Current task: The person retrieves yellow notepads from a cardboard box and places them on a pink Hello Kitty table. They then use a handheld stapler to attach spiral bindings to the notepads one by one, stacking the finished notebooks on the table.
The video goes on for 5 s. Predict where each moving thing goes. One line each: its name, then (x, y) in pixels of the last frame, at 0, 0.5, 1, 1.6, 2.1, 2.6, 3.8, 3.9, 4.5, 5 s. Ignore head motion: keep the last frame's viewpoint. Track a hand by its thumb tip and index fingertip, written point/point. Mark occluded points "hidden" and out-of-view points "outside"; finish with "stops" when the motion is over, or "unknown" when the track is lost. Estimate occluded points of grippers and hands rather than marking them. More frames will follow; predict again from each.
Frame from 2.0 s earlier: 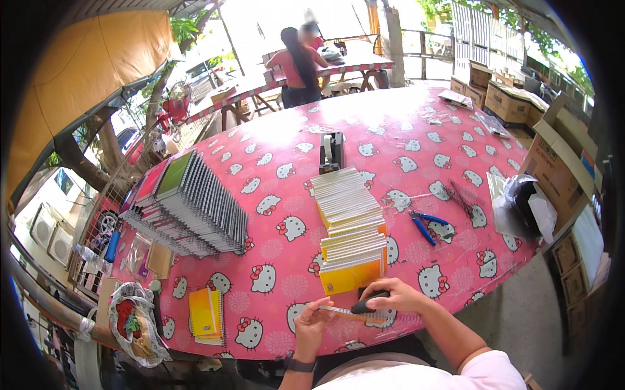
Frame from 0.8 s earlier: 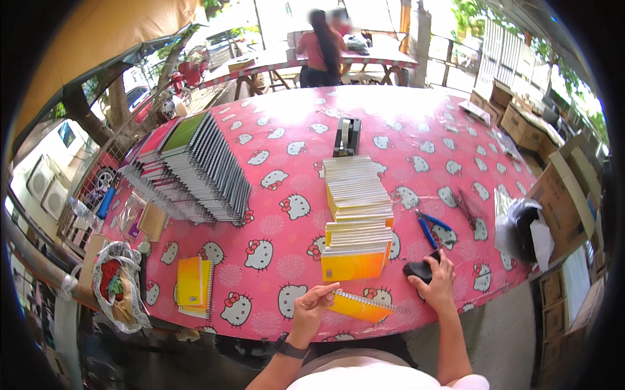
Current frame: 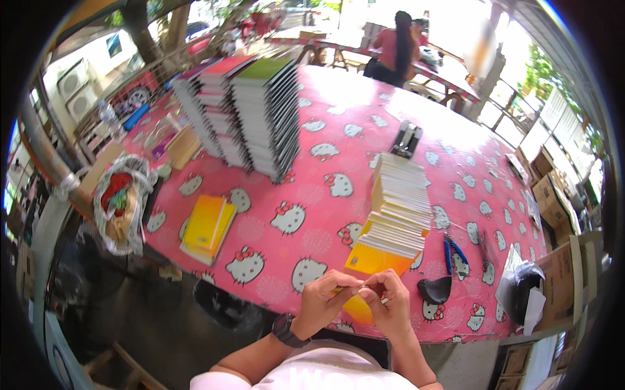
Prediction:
yellow spiral notepad: (358, 305) (337, 294) (216, 225) stops
yellow spiral notepad: (377, 260) (377, 260) (377, 260) (382, 250) (356, 282) (365, 288) stops
thin spiral binding coil: hidden hidden hidden hidden hidden hidden (421, 291) (409, 297) (415, 292) (404, 300)
left hand: (356, 288)/(358, 283) (326, 269)/(328, 263) (237, 198)/(227, 181) (276, 232)/(254, 182) (343, 288)/(338, 266) (350, 291)/(371, 285) (373, 291)/(380, 284) stops
right hand: (359, 290)/(370, 284) (343, 286)/(346, 266) (386, 286)/(395, 263) (397, 253)/(402, 246) (372, 279)/(376, 274) (451, 236)/(454, 234) (425, 302)/(434, 306) (416, 313)/(423, 316) (403, 292)/(406, 285) (398, 300)/(399, 293)

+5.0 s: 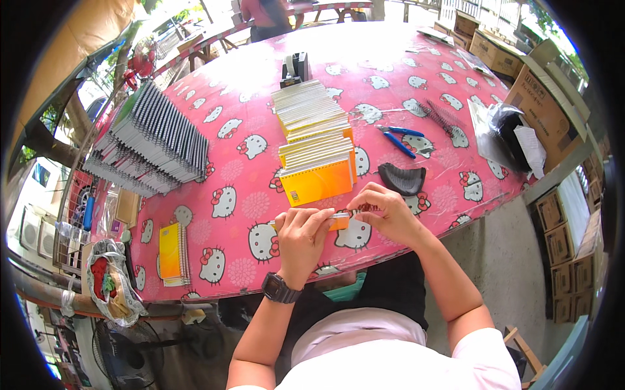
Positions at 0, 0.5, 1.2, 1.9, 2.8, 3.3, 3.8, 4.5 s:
yellow spiral notepad: (312, 222) (312, 226) (307, 224) (316, 233) (316, 232) (324, 241) (330, 242) (335, 233)
black rubber binding tool: (402, 178) (402, 178) (397, 178) (353, 228) (343, 228) (336, 220) (323, 217) (402, 180)
thin spiral binding coil: (365, 210) (358, 217) (374, 235) (346, 238) (326, 231) (325, 233) (331, 235) (339, 220)
left hand: (331, 220)/(330, 212) (342, 227)/(338, 208) (353, 232)/(348, 221) (342, 247)/(334, 229) (303, 233)/(287, 209) (298, 234)/(293, 215) (297, 232)/(293, 214) (313, 226)/(312, 212)
right hand: (359, 213)/(354, 205) (362, 219)/(352, 203) (394, 181)/(410, 163) (367, 246)/(349, 231) (352, 237)/(338, 227) (342, 223)/(336, 218) (331, 222)/(319, 220) (355, 212)/(358, 188)

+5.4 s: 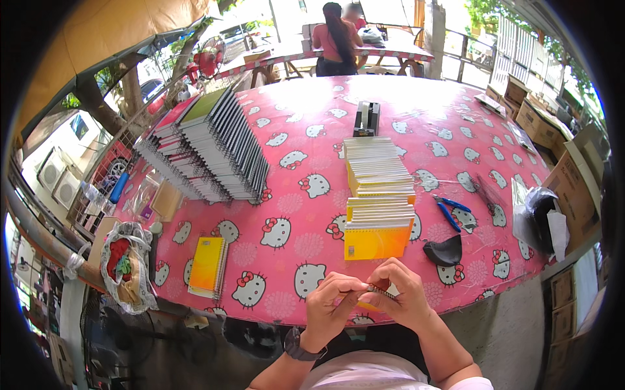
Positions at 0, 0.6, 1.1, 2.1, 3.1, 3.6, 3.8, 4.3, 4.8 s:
yellow spiral notepad: (369, 300) (354, 302) (203, 265) stops
yellow spiral notepad: (376, 243) (376, 243) (376, 243) (379, 235) (368, 271) (369, 270) (370, 271) (367, 275) (366, 275)
thin spiral binding coil: (379, 292) (242, 278) (188, 265) (194, 260) stops
thin spiral binding coil: hidden hidden hidden hidden (477, 223) (422, 271) (422, 270) (411, 282) (426, 291)
left hand: (360, 292)/(361, 286) (344, 279)/(342, 274) (190, 288)/(183, 281) (372, 227)/(378, 215) (379, 274)/(388, 263) (380, 272)/(386, 263) (382, 272)/(387, 264) (399, 281)/(399, 270) (397, 289)/(395, 278)
right hand: (359, 299)/(374, 284) (361, 294)/(368, 265) (401, 277)/(405, 261) (459, 243)/(458, 241) (473, 194)/(468, 192) (410, 276)/(407, 266) (409, 274)/(409, 264) (407, 280)/(403, 259) (432, 267)/(446, 235)

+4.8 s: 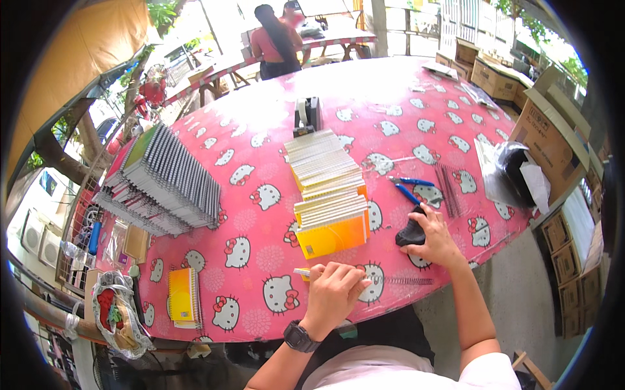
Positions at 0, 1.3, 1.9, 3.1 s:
yellow spiral notepad: (332, 277) (332, 284) (331, 282) (343, 283)
black rubber binding tool: (412, 230) (365, 281) (357, 270) (411, 232)
thin spiral binding coil: (398, 281) (377, 294) (348, 287) (356, 271)
left hand: (367, 285)/(363, 274) (353, 292)/(340, 260) (316, 284)/(300, 261) (308, 276)/(310, 263)
right hand: (405, 251)/(413, 216) (371, 289)/(358, 281) (351, 280)/(348, 268) (400, 248)/(417, 220)

